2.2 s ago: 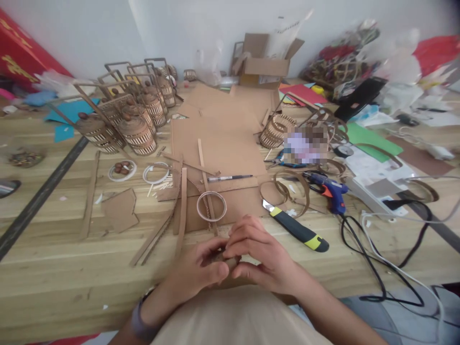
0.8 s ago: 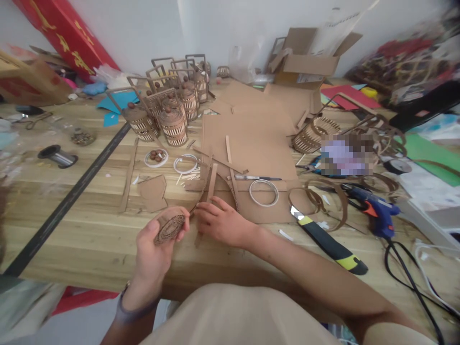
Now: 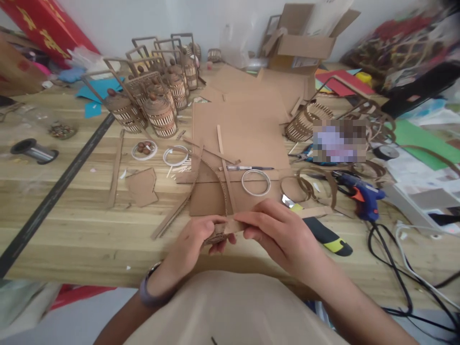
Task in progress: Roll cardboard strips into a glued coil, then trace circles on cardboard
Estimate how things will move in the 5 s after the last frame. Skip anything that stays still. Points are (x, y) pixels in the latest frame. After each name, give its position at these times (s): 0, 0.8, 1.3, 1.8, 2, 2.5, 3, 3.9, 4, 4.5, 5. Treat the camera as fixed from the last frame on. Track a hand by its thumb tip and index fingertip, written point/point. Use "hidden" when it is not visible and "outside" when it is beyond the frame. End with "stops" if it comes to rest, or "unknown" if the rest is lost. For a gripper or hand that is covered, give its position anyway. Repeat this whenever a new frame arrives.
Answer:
rolled cardboard coil: (216, 234) (223, 233) (223, 228) (225, 232) (225, 237) (225, 232) (226, 234) (225, 243) (223, 245) (222, 249) (229, 250)
corrugated cardboard strip: (302, 214) (311, 199) (301, 191) (284, 207) (298, 214) (295, 218) (294, 218) (240, 244) (233, 249) (231, 257) (252, 231)
left hand: (216, 219)/(234, 234) (221, 217)/(237, 235) (225, 212)/(234, 227) (227, 214)/(237, 232) (227, 218)/(238, 238) (224, 213)/(241, 228) (227, 217)/(244, 235) (223, 236)/(226, 225) (224, 239)/(224, 225) (213, 249)/(218, 229) (241, 286)/(233, 210)
right hand: (244, 226)/(231, 220) (305, 176)/(312, 178) (342, 166)/(345, 179) unknown

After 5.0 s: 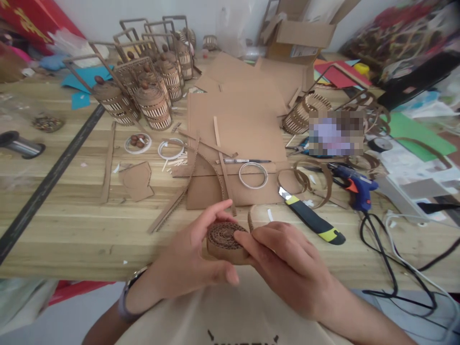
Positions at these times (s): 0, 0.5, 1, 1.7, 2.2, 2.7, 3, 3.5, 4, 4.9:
rolled cardboard coil: (228, 241) (228, 269) (235, 243) (231, 244) (231, 239) (231, 230) (230, 227) (231, 219) (226, 215) (233, 218)
corrugated cardboard strip: (251, 222) (275, 238) (277, 221) (263, 217) (261, 214) (258, 213) (255, 212) (253, 222) (241, 214) (253, 235)
thin white tape roll: (253, 175) (253, 175) (253, 175) (253, 175) (253, 175) (253, 175) (253, 175) (253, 175) (253, 175) (246, 186)
left hand: (240, 276)/(231, 202) (256, 312)/(243, 235) (252, 295)/(236, 213) (248, 288)/(242, 207) (246, 275)/(241, 205) (246, 248)/(240, 209) (240, 242)/(243, 210) (241, 230)/(241, 205) (237, 226)/(238, 204) (239, 245)/(244, 210)
right hand: (252, 247)/(236, 244) (267, 303)/(235, 278) (261, 256)/(253, 260) (257, 246)/(253, 246) (253, 244)/(253, 247) (261, 251)/(240, 243) (255, 251)/(235, 245) (244, 229)/(247, 217) (246, 206)/(246, 205) (258, 204)/(253, 203)

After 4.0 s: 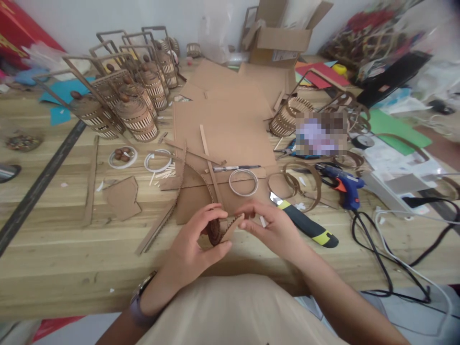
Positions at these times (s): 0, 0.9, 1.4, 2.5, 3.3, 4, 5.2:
rolled cardboard coil: (215, 230) (220, 236) (228, 254) (200, 245) (225, 247) (223, 243) (231, 257)
corrugated cardboard strip: (231, 227) (245, 249) (253, 262) hidden (254, 271) (253, 257) (263, 281)
thin white tape roll: (243, 182) (234, 197) (236, 207) (235, 197) (230, 204) (222, 202) (229, 210)
small piece of white tape: hidden hidden hidden hidden hidden (245, 195) (282, 191)
left hand: (228, 240)/(228, 217) (227, 267)/(231, 225) (237, 277)/(243, 244) (215, 258)/(218, 228) (226, 266)/(241, 244) (225, 259)/(239, 239) (243, 287)/(250, 255)
right hand: (236, 218)/(236, 216) (247, 215)/(242, 215) (266, 199)/(259, 190) (244, 212)/(242, 204) (251, 205)/(256, 202) (256, 206)/(242, 203) (281, 193)/(275, 191)

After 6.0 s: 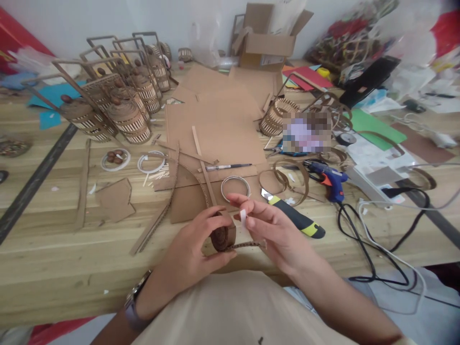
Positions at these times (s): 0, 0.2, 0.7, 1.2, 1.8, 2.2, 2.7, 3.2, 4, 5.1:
rolled cardboard coil: (223, 234) (221, 233) (221, 232) (221, 229) (223, 230) (226, 234) (223, 230) (221, 228) (221, 230) (220, 212)
corrugated cardboard strip: (245, 245) (244, 241) (247, 245) (250, 244) (252, 253) (258, 259) (253, 274) (249, 249) (252, 262) (247, 251)
small piece of white tape: (243, 217) (236, 219) (232, 220) (232, 218) (231, 220) (232, 223) (231, 229) (228, 224) (228, 223) (226, 204)
left hand: (231, 250)/(232, 224) (232, 250)/(235, 227) (229, 248)/(232, 227) (226, 244)/(225, 215) (222, 244)/(227, 227) (223, 245)/(233, 215) (225, 239)/(233, 218) (217, 234)/(226, 215) (218, 235)/(228, 216) (217, 220)/(225, 197)
right hand: (245, 219)/(245, 218) (235, 222)/(236, 223) (230, 223)/(234, 224) (230, 220)/(233, 223) (231, 225)/(229, 202) (231, 225)/(230, 207) (227, 248)/(228, 201) (235, 222)/(234, 230) (235, 228)/(232, 235) (237, 212)/(227, 212)

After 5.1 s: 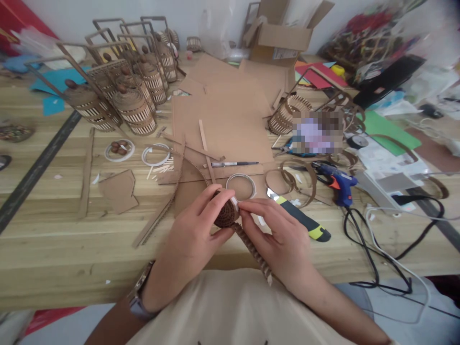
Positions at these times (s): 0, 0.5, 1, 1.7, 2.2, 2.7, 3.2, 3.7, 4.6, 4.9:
rolled cardboard coil: (226, 211) (224, 207) (224, 209) (224, 216) (224, 214) (225, 214) (236, 229) (241, 233) (240, 233) (229, 229)
corrugated cardboard strip: (254, 252) (254, 253) (253, 252) (257, 244) (257, 233) (257, 233) (254, 229) (256, 236) (253, 234) (240, 226)
small piece of white tape: (234, 202) (232, 198) (233, 201) (274, 174) hidden hidden hidden hidden hidden hidden
left hand: (223, 218)/(233, 195) (223, 211)/(232, 190) (223, 212)/(232, 193) (220, 228)/(225, 189) (230, 230)/(223, 190) (234, 230)/(229, 197) (233, 239)/(249, 213) (227, 240)/(249, 209) (231, 242)/(250, 212) (247, 242)/(242, 209)
right hand: (246, 211)/(235, 211) (242, 208)/(231, 210) (239, 206)/(236, 217) (283, 179)/(281, 184) (324, 182)/(319, 186) (269, 245)/(271, 232) (258, 219)/(262, 223) (258, 225)/(262, 231) (250, 222)/(256, 228) (243, 220)/(247, 229)

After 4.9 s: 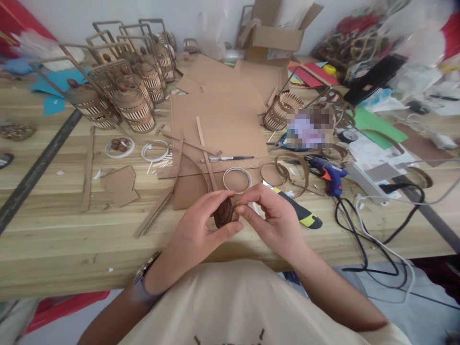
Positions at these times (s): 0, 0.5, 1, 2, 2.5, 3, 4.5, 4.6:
rolled cardboard coil: (226, 213) (223, 215) (217, 206) (220, 208) (219, 203) (220, 202) (228, 219) (229, 219)
blue hot glue gun: (329, 173) (329, 173) (328, 169) (336, 195) stops
black-handled scissors: hidden hidden (316, 161) (316, 161) (334, 161) (335, 176) (276, 233) (274, 236)
left hand: (242, 224)/(238, 195) (232, 218)/(236, 199) (221, 208)/(222, 193) (228, 208)/(225, 194) (218, 194)/(224, 187) (211, 189)/(224, 187) (243, 228)/(241, 206) (244, 232)/(241, 209)
right hand: (238, 204)/(242, 211) (273, 170)/(273, 179) (323, 159)/(318, 165) (341, 171)/(335, 170) (348, 165)/(331, 153) (320, 175)/(325, 159) (258, 248)/(261, 240) (258, 251)/(261, 242)

